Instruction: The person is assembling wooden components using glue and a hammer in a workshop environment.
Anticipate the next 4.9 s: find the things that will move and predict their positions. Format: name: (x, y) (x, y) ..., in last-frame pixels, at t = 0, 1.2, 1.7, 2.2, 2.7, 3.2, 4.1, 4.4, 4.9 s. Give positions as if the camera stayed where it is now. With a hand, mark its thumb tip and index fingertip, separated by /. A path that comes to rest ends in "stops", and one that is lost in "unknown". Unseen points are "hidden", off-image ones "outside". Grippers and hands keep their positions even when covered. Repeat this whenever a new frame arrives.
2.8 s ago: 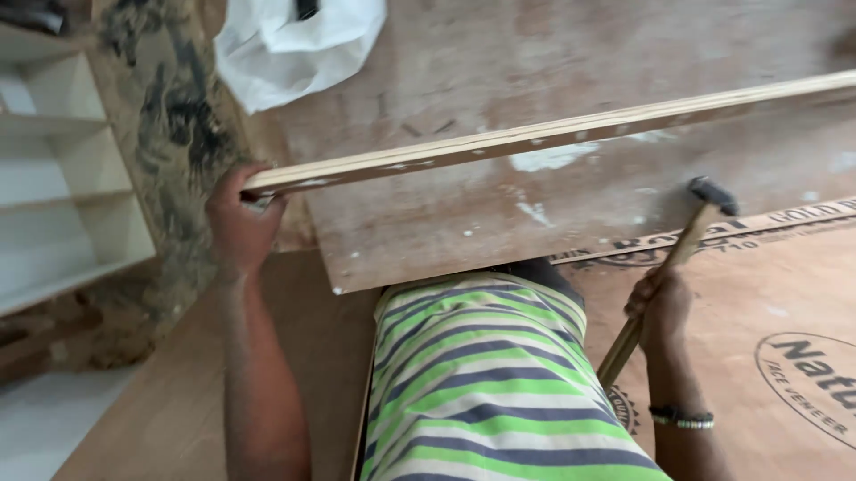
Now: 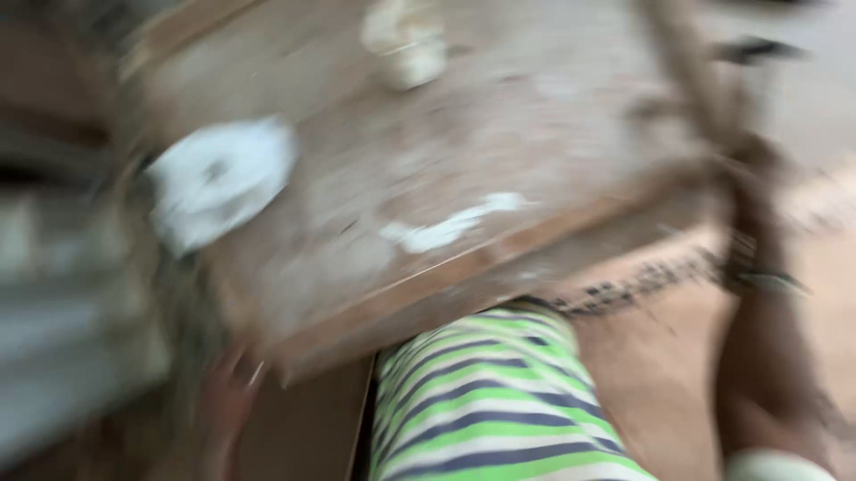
wooden-handled hammer: (749, 118) hidden (829, 132) (843, 211) (831, 289) outside (818, 254) (809, 260) (770, 252)
long plywood strip: (492, 254) (494, 279) (522, 267) (543, 263) (565, 258) (550, 262) (548, 259) (550, 260) (552, 267)
left hand: (261, 356)/(250, 339) (312, 353)/(302, 332) (312, 351)/(302, 332) unknown

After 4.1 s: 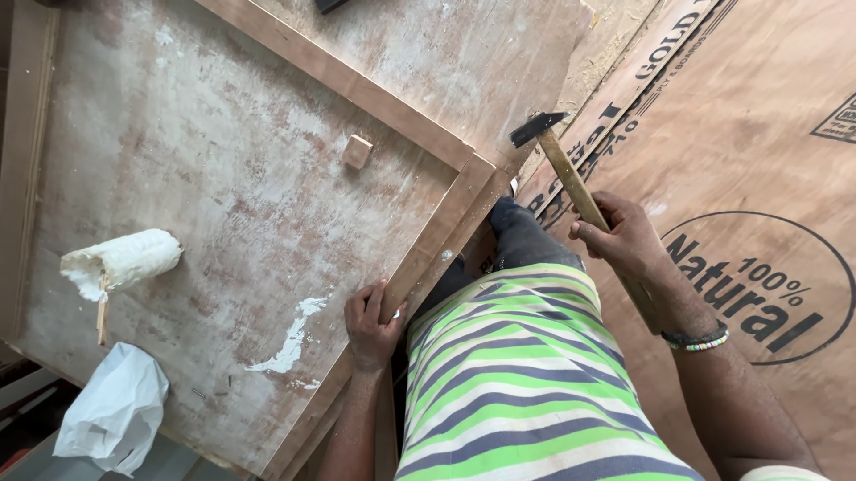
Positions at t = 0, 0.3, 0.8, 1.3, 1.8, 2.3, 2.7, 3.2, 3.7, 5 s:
wooden-handled hammer: (579, 198) (573, 208) (531, 225) (602, 232) (623, 223) (616, 247) (616, 224) (597, 208) (578, 192) (552, 213)
small wooden block: (357, 152) (357, 152) (357, 152) (357, 152) (357, 152) (471, 216) (491, 200) stops
left hand: (405, 303)/(383, 280) (404, 303)/(384, 280) (404, 302)/(382, 279) (406, 304)/(383, 279) (401, 289)/(362, 256) (468, 220)/(453, 203) (505, 211)/(475, 199) (508, 208)/(448, 176) (504, 206)/(454, 174) (504, 209)/(445, 174)
right hand: (572, 225)/(576, 212) (566, 236)/(571, 224) (548, 273)/(549, 243) (555, 269)/(555, 258) (594, 266)/(590, 254) (600, 290)/(598, 275) (600, 260)/(598, 248) (594, 244)/(590, 234) (587, 230)/(584, 219) (575, 245)/(573, 240)

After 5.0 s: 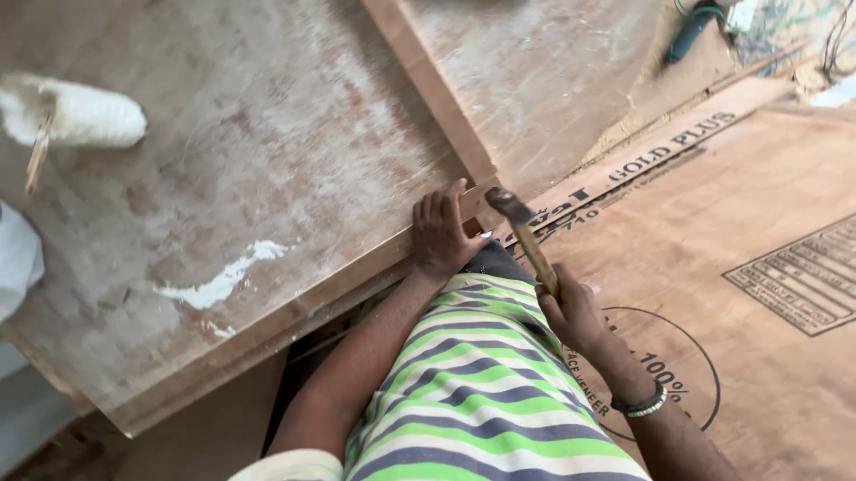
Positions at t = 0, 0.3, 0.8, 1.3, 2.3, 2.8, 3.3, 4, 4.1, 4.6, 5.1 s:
wooden-handled hammer: (534, 254) (606, 280) (538, 271) (530, 250) (548, 264) (524, 257) (574, 248) (579, 268) (578, 268) (575, 240) (560, 200)
small wooden block: (487, 218) (487, 220) (487, 221) (489, 226) (488, 222) (484, 228) (486, 221) (486, 220) (487, 220) (486, 226) (393, 288)
left hand: (492, 234)/(460, 181) (495, 234)/(455, 180) (493, 236)/(459, 185) (493, 236)/(460, 188) (492, 238)/(457, 181) (490, 235)/(455, 182) (489, 238)/(455, 181) (491, 238)/(460, 179) (492, 238)/(460, 178) (488, 236)/(481, 202) (403, 294)/(401, 275)
right hand: (542, 289)/(541, 284) (558, 297)/(558, 289) (544, 306)/(547, 296) (532, 295)/(531, 291) (550, 291)/(555, 279) (535, 297)/(537, 289) (558, 290)/(564, 278) (563, 294)/(560, 278) (562, 294)/(559, 278) (560, 268)/(556, 253) (543, 234)/(536, 221)

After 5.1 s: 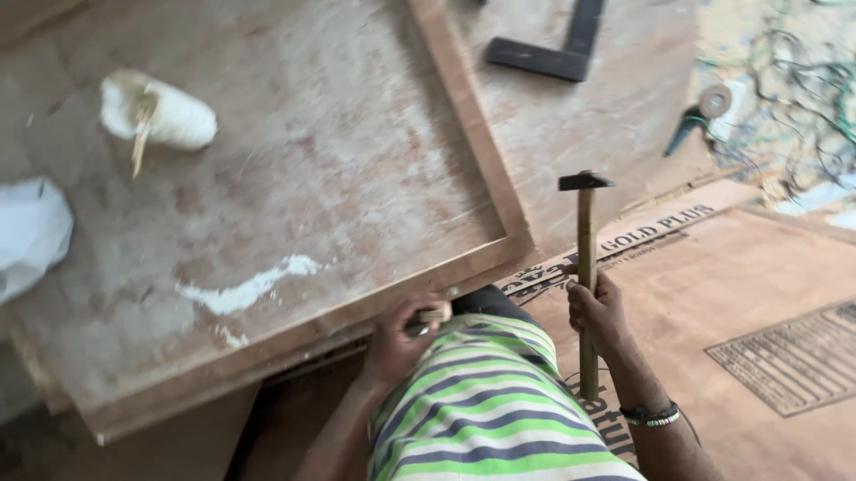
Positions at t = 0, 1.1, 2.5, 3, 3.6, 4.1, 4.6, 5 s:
wooden-handled hammer: (587, 257) (492, 356) (486, 338) (489, 331) (485, 329) (476, 336) (489, 339) (489, 345)
small wooden block: (431, 315) (376, 323) stops
left hand: (438, 323)/(439, 304) (387, 342)/(362, 286) (385, 332)/(369, 287) stops
right hand: (569, 285)/(562, 273) (470, 375)/(472, 360) (468, 368)/(469, 350) (478, 360)/(476, 343) (477, 360)/(473, 344) (469, 368)/(470, 354) (469, 376)/(469, 363) (465, 377)/(466, 365)

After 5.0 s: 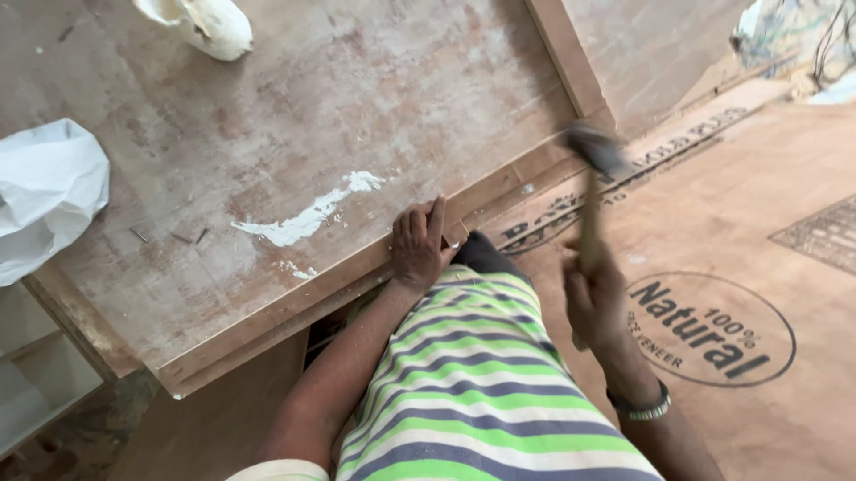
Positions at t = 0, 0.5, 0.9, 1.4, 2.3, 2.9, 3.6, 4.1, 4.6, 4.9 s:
wooden-handled hammer: (591, 224) (679, 265) (624, 245) (604, 266) (536, 239) (574, 217) (524, 239) (542, 224) (547, 162) (523, 169)
left hand: (457, 245)/(440, 192) (454, 244)/(437, 193) (455, 243)/(437, 193) (456, 242)/(438, 193) (454, 244)/(437, 192) (454, 245)/(437, 192) (456, 239)/(436, 191) (456, 242)/(438, 192) (458, 245)/(433, 197) (443, 258)/(445, 248)
right hand: (568, 262)/(566, 251) (592, 274)/(593, 262) (563, 267)/(565, 257) (574, 269)/(574, 263) (561, 267)/(570, 258) (550, 268)/(548, 257) (537, 268)/(533, 264) (552, 257)/(550, 254) (543, 195)/(536, 189) (523, 205)/(516, 199)

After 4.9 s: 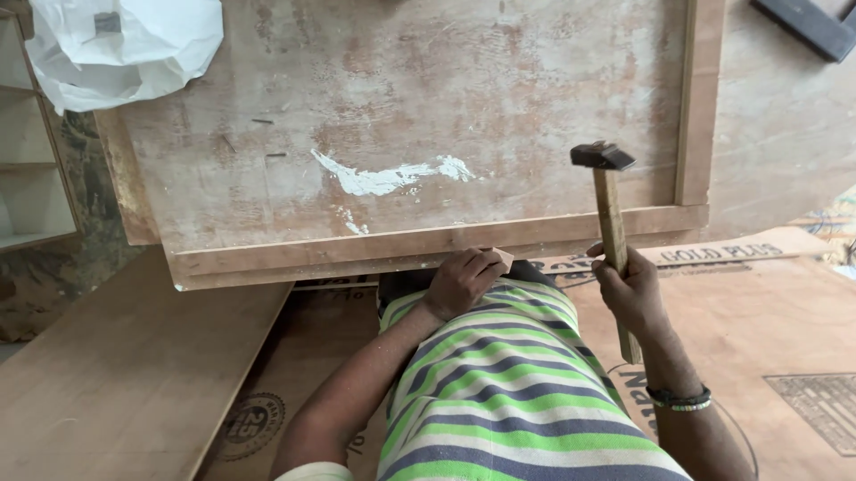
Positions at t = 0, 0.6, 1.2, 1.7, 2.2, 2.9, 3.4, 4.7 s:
wooden-handled hammer: (613, 232) (545, 280) (501, 314) (487, 320) (477, 323) (512, 288) (503, 296) (481, 295)
small wooden block: (500, 259) (438, 263) (444, 260) (441, 262) (438, 264) (436, 263) (436, 261) (438, 267)
left hand: (495, 277)/(503, 269) (439, 270)/(438, 255) (440, 279)/(446, 220) (439, 277)/(443, 223) (436, 282)/(438, 244) (432, 275)/(434, 261) (434, 278)/(436, 240) (436, 278)/(423, 232)
right hand: (597, 264)/(591, 256) (521, 304)/(518, 297) (479, 333)/(477, 323) (467, 340)/(467, 330) (458, 349)/(457, 334) (494, 317)/(492, 309) (494, 327)/(493, 320) (478, 338)/(479, 331)

